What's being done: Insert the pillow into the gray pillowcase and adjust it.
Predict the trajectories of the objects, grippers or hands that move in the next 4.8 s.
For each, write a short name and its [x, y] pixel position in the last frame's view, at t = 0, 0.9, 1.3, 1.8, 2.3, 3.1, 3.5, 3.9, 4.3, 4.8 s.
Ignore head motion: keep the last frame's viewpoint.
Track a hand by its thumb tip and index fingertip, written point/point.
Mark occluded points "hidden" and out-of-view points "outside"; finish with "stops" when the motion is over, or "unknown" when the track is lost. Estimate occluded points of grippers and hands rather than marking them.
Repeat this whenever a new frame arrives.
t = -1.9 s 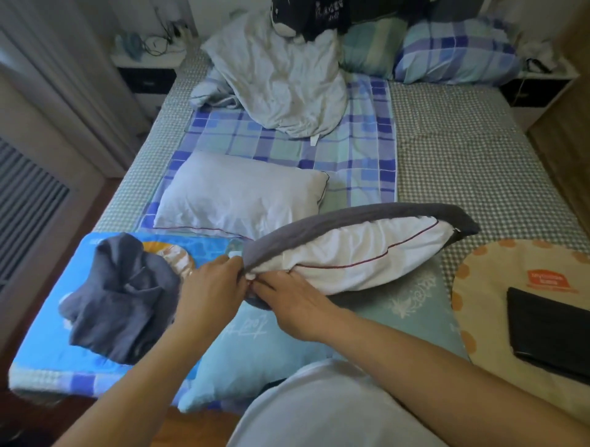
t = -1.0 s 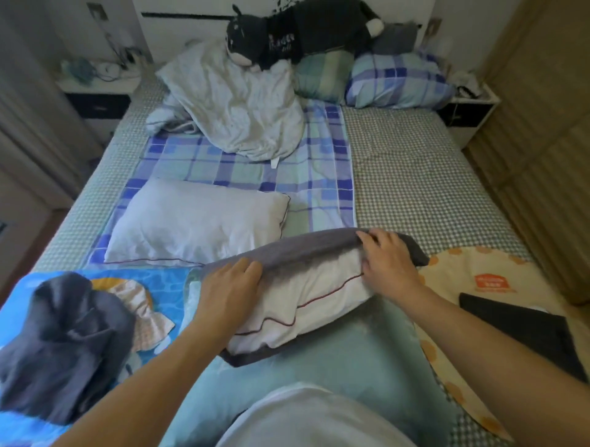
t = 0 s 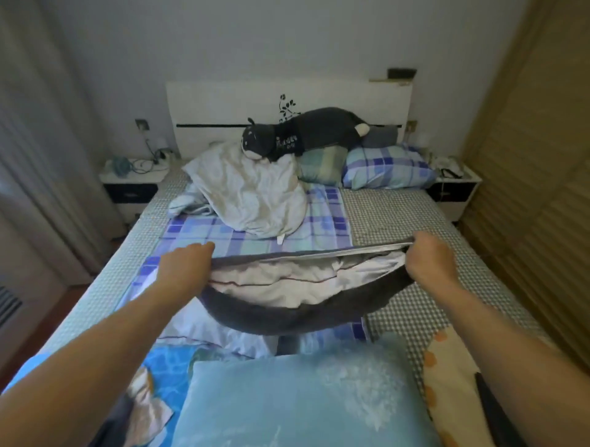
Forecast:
gray zippered pillowcase: [304, 315] [332, 377] [327, 383] [329, 400] [334, 390] [313, 372] [298, 392] [329, 399] [328, 404] [301, 405]
white pillow with red piping: [300, 281] [325, 321] [296, 332] [290, 357] [313, 340] [335, 325] [315, 358] [373, 415] [424, 386] [403, 405]
left hand: [199, 262]/[203, 260] [307, 364]/[303, 356] [270, 394]/[275, 386] [222, 417]/[225, 415] [254, 376]/[247, 381] [301, 329]/[290, 330] [277, 357]/[269, 372] [316, 347]/[313, 347] [336, 343]/[325, 346] [246, 371]/[220, 353]
right hand: [419, 248]/[413, 245] [439, 300]/[423, 288] [331, 308]/[324, 301] [317, 333]/[302, 308] [376, 307]/[367, 301] [367, 247]/[371, 268] [349, 280]/[352, 302] [325, 338]/[331, 357] [328, 353]/[325, 336] [317, 368]/[321, 375]

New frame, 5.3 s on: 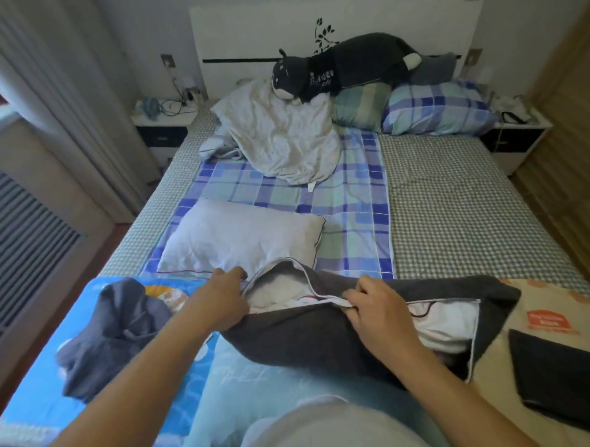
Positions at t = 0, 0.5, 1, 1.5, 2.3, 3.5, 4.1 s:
gray zippered pillowcase: [327, 337] [310, 360] [308, 351] [293, 376] [348, 280] [369, 336] [350, 344]
white pillow with red piping: [433, 324] [414, 355] [409, 349] [327, 339] [369, 324] [379, 287] [364, 298]
left hand: [248, 305]/[244, 284] [216, 338]/[209, 335] [226, 327]/[201, 334] [193, 319]/[197, 313] [237, 301]/[218, 312] [356, 314]/[362, 303] [331, 274]/[339, 268]
right hand: [345, 304]/[349, 305] [328, 335]/[330, 340] [307, 325]/[329, 330] [340, 297]/[338, 286] [237, 339]/[234, 340] [502, 266]/[484, 267] [409, 319]/[411, 306]

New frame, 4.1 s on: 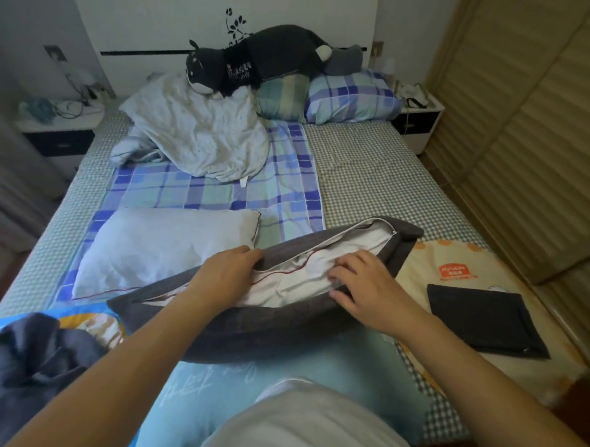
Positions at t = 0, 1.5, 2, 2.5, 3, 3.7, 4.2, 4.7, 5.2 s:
gray zippered pillowcase: [281, 327] [279, 352] [298, 339] [288, 316] [233, 277] [226, 294] [188, 326] [196, 329] [186, 324]
white pillow with red piping: [290, 281] [296, 294] [374, 258] [310, 270] [259, 230] [237, 245] [196, 295] [209, 293] [207, 285]
left hand: [256, 264]/[264, 256] [279, 295]/[278, 272] [303, 302]/[288, 312] [255, 293]/[256, 299] [198, 240]/[201, 238] [178, 265]/[173, 276] [298, 280]/[295, 264] [303, 292]/[327, 256] [315, 279]/[329, 282]
right hand: [331, 291]/[333, 280] [326, 349]/[322, 338] [304, 286]/[314, 291] [386, 218]/[385, 218] [341, 232]/[338, 191] [329, 202]/[324, 215] [325, 247]/[322, 242] [320, 256]/[317, 230] [338, 241]/[333, 235]

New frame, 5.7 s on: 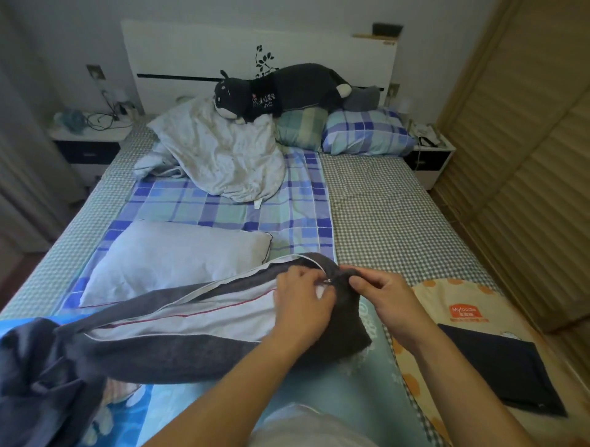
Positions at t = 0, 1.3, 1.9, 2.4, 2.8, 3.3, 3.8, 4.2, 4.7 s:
gray zippered pillowcase: [212, 358] [216, 369] [267, 346] [234, 354] [236, 354] [233, 360] [230, 372] [289, 332] [277, 348]
white pillow with red piping: [221, 315] [222, 327] [285, 312] [227, 321] [228, 323] [226, 327] [218, 338] [199, 314] [185, 320]
left hand: [335, 287]/[334, 281] [333, 293]/[342, 294] [268, 279]/[275, 274] [344, 292]/[343, 287] [347, 289]/[346, 295] [345, 286]/[339, 296] [332, 300]/[329, 316] [271, 302]/[271, 314] [260, 303]/[258, 311]
right hand: [352, 279]/[341, 266] [339, 299]/[333, 293] [400, 295]/[392, 287] [359, 290]/[356, 285] [361, 292]/[354, 284] [358, 293]/[352, 289] [353, 304]/[351, 302] [397, 290]/[393, 283] [275, 313]/[281, 314]

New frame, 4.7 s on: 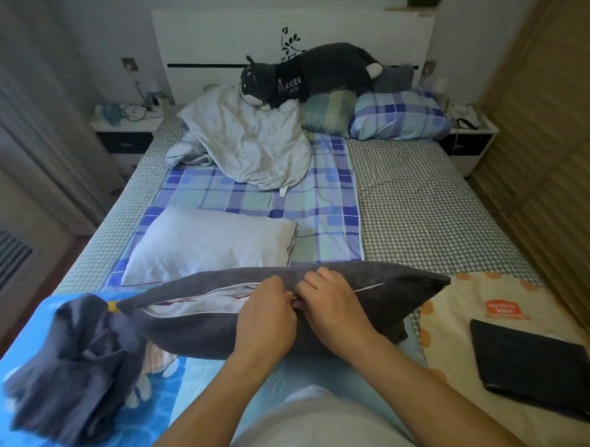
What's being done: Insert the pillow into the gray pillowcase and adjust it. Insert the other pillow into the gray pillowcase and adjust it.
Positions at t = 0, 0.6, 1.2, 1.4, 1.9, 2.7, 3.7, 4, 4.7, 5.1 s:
gray zippered pillowcase: [300, 334] [283, 321] [297, 304] [294, 307] [289, 322] [313, 373] [409, 246] [413, 254] [404, 250] [404, 250]
white pillow with red piping: [212, 302] [182, 305] hidden hidden hidden hidden hidden hidden hidden hidden
light blue patterned pillow: [309, 373] [309, 373] [309, 373] [309, 373] [309, 373] [309, 373] [452, 298] [304, 259] stops
left hand: [284, 289]/[282, 297] [246, 299]/[237, 309] [129, 282]/[122, 282] [217, 284]/[209, 263] [247, 279]/[239, 290] [261, 320]/[262, 313] [379, 217]/[363, 205] [424, 252]/[413, 237] [243, 311]/[247, 313] [245, 274]/[247, 282]
right hand: [298, 300]/[304, 301] [297, 299]/[302, 299] [317, 276]/[324, 278] [312, 285]/[319, 284] [353, 299]/[356, 295] [415, 361]/[423, 384] [462, 194]/[464, 193] [414, 237]/[415, 227] [307, 245]/[300, 244] [291, 281]/[286, 282]

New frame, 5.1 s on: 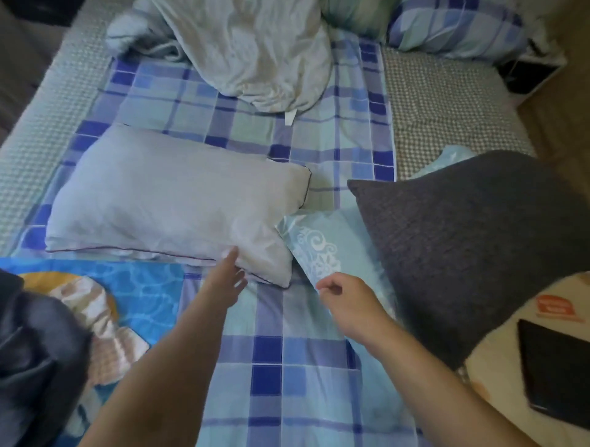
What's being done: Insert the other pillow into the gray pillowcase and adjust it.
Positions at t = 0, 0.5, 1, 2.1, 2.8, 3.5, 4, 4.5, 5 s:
white pillow with red piping: [180, 201] [128, 212] [176, 388] [278, 355] [350, 440] [341, 420] stops
dark gray pillowcase: [558, 371] [558, 371] [558, 371] [558, 371] [558, 371] [558, 371] outside hidden outside
left hand: [241, 250]/[243, 258] [43, 199]/[57, 196] unknown

